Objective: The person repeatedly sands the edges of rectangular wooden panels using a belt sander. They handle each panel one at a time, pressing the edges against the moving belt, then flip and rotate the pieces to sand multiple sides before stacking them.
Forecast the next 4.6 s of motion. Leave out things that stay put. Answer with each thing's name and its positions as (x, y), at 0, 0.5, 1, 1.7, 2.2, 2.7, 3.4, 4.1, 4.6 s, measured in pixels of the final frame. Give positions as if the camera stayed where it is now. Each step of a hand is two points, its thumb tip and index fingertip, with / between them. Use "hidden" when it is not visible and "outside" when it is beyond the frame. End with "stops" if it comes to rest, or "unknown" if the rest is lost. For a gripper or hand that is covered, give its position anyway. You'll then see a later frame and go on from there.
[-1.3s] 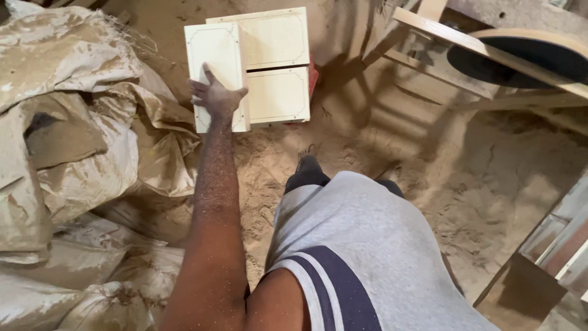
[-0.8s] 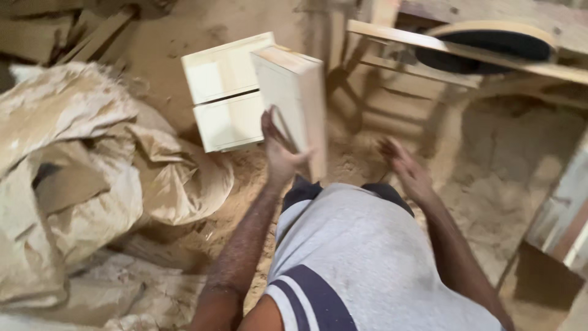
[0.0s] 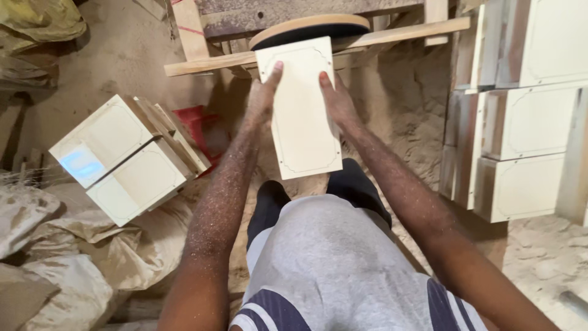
cream rectangular wooden box: (300, 108) (286, 93) (292, 95) (311, 100) (303, 114) (276, 98) (300, 99) (291, 96) (292, 59)
left hand: (276, 68)/(258, 83) (263, 45)/(267, 55) (265, 48)/(267, 59) (288, 53)/(280, 70) (287, 79)/(269, 74) (251, 53)/(254, 63) (274, 45)/(267, 64) (244, 92)/(213, 73) (242, 50)/(253, 61)
right hand: (325, 77)/(326, 77) (298, 49)/(302, 56) (307, 57)/(317, 73) (333, 66)/(333, 77) (332, 90)/(333, 85) (291, 58)/(295, 69) (319, 56)/(326, 65) (350, 95)/(347, 82) (349, 45)/(338, 52)

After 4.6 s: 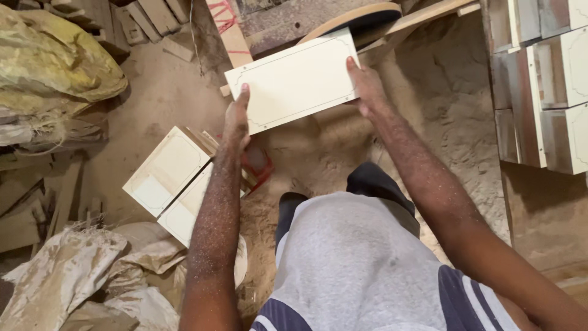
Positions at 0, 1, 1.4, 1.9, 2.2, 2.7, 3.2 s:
cream rectangular wooden box: (294, 82) (337, 67) (353, 64) (295, 141) (291, 115) (296, 112) (303, 114)
left hand: (243, 85)/(256, 90) (283, 68)/(269, 89) (291, 62)/(288, 82) (274, 123)/(232, 97) (260, 83)/(269, 89) (262, 77)/(266, 90) (270, 74)/(267, 86)
right hand: (349, 58)/(339, 64) (395, 41)/(386, 49) (412, 38)/(404, 51) (306, 130)/(310, 111) (301, 82)/(305, 83) (302, 75)/(312, 90) (308, 77)/(318, 78)

